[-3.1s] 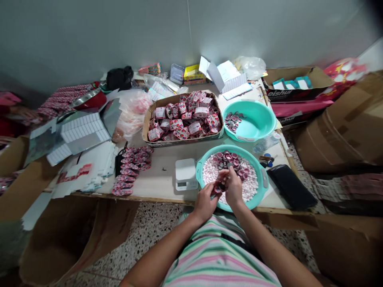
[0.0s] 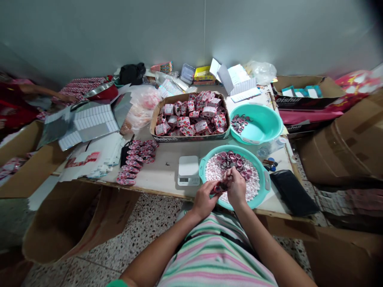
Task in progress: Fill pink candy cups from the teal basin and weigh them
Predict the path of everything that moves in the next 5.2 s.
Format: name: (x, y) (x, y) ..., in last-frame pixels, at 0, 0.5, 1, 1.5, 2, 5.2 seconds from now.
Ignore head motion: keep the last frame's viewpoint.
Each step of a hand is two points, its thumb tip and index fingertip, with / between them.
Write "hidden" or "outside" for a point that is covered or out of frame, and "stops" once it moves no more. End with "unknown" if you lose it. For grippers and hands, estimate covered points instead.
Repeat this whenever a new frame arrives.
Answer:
pink candy cup: (219, 188) (219, 187) (194, 173) (183, 166) stops
left hand: (221, 194)/(222, 182) (223, 193)/(223, 181) (196, 179)/(191, 170) (183, 170)/(180, 165) (183, 174)/(175, 164) (141, 191)/(143, 199)
right hand: (234, 167)/(230, 176) (233, 167)/(228, 176) (262, 171)/(255, 177) (258, 181)/(253, 189) (255, 188)/(251, 195) (216, 174)/(217, 179)

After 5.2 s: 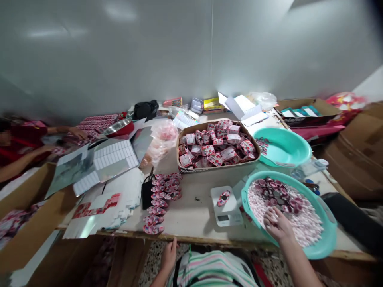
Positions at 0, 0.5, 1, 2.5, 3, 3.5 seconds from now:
left hand: (176, 238)/(178, 250) (165, 245)/(168, 256) (160, 255)/(165, 265) (163, 251)/(169, 260) (163, 255)/(166, 266) (162, 255)/(165, 265)
right hand: (268, 206)/(274, 213) (240, 183)/(237, 189) (239, 182)/(235, 190) (254, 189)/(252, 198) (240, 183)/(237, 189) (236, 184)/(235, 191)

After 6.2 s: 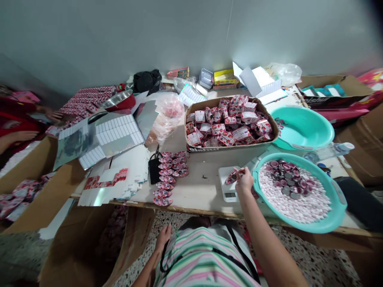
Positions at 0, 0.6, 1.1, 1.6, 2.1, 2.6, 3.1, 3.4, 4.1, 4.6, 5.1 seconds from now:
pink candy cup: (232, 177) (232, 177) (232, 177) (232, 177) (232, 177) (232, 177) (232, 177) (232, 177) (269, 178) (266, 180) (270, 189)
left hand: (171, 224)/(174, 232) (179, 206)/(182, 210) (207, 167)/(209, 160) (208, 167)/(210, 167) (234, 205)/(236, 203) (239, 207)/(241, 207) (282, 195)/(276, 189) (238, 181)/(227, 175) (271, 180)/(274, 170) (267, 183)/(271, 174) (284, 195)/(273, 184)
right hand: (245, 166)/(244, 171) (270, 173)/(269, 180) (305, 193)/(303, 200) (293, 192)/(293, 199) (296, 189)/(293, 191) (307, 190)/(302, 193) (305, 196)/(301, 198) (317, 199)/(311, 200) (309, 198)/(304, 199) (306, 195)/(299, 197) (294, 190)/(283, 187)

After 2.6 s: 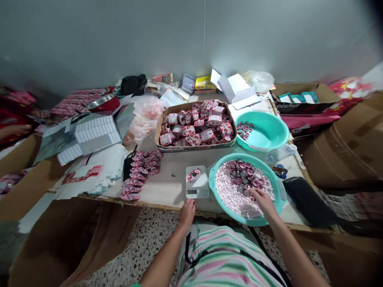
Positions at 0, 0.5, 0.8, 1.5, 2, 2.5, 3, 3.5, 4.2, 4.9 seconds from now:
pink candy cup: (194, 175) (194, 175) (194, 175) (214, 177) (214, 179) (214, 187) (218, 193) (216, 195) (150, 181) (149, 178)
left hand: (195, 205)/(198, 205) (220, 192)/(218, 187) (193, 180)/(184, 174) (213, 179)/(216, 169) (213, 182)/(217, 173) (220, 192)/(216, 183) (222, 198)/(222, 188) (219, 201)/(217, 190) (149, 184)/(150, 179) (144, 182)/(148, 174)
right hand: (248, 189)/(248, 192) (247, 194)/(247, 197) (254, 197)/(252, 198) (247, 196)/(246, 198) (248, 193)/(245, 196) (243, 189)/(236, 187) (241, 188)/(237, 187) (246, 182)/(243, 182) (241, 197)/(243, 196) (240, 199)/(243, 198)

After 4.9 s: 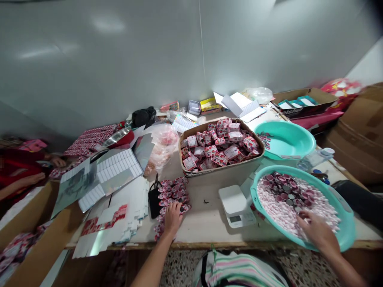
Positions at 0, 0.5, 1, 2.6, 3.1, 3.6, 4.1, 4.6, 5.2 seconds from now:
pink candy cup: hidden hidden hidden (277, 203) (286, 203) (284, 201) (297, 213) (295, 213) (299, 209)
left hand: (179, 214)/(182, 204) (197, 186)/(197, 180) (221, 153)/(216, 149) (286, 208)/(270, 200) (286, 201)/(277, 197) (297, 209)/(278, 193) (296, 220)/(294, 207) (295, 220)/(291, 206) (303, 216)/(296, 203)
right hand: (298, 216)/(299, 215) (300, 210)/(300, 205) (315, 195)/(313, 193) (280, 198)/(282, 205) (300, 188)/(305, 196) (295, 195)/(295, 202) (291, 193)/(289, 196) unknown

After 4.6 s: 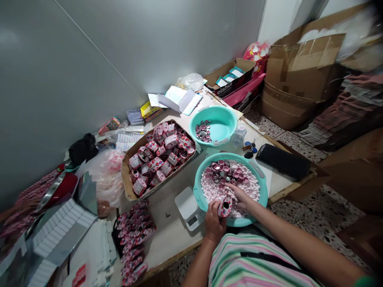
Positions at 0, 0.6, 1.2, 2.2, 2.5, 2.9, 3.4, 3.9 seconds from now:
left hand: (225, 214)/(222, 202) (229, 209)/(223, 198) (229, 212)/(226, 199) (231, 212)/(226, 202) (232, 211)/(226, 200) (231, 210)/(225, 198) stops

